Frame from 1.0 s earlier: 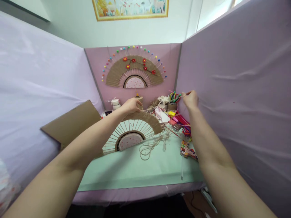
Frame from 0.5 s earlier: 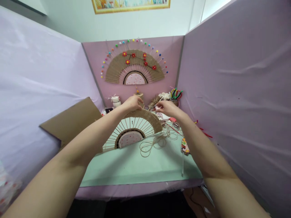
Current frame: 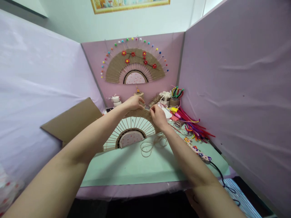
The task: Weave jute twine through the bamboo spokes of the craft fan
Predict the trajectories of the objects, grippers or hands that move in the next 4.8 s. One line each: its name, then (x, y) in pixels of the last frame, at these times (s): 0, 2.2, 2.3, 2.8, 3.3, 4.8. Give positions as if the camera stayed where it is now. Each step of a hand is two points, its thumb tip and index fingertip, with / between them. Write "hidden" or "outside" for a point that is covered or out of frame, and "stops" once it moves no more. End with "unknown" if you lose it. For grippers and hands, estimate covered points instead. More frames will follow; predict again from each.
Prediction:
woven jute and bamboo craft fan: (131, 129) hidden (95, 144) stops
loose length of jute twine: (155, 143) (156, 139) (156, 135) (154, 136) (155, 137) (149, 141)
right hand: (151, 109)/(150, 111) (122, 142)/(124, 142) (131, 136)/(132, 137) (133, 143)/(132, 143) (136, 148)/(135, 145) unknown

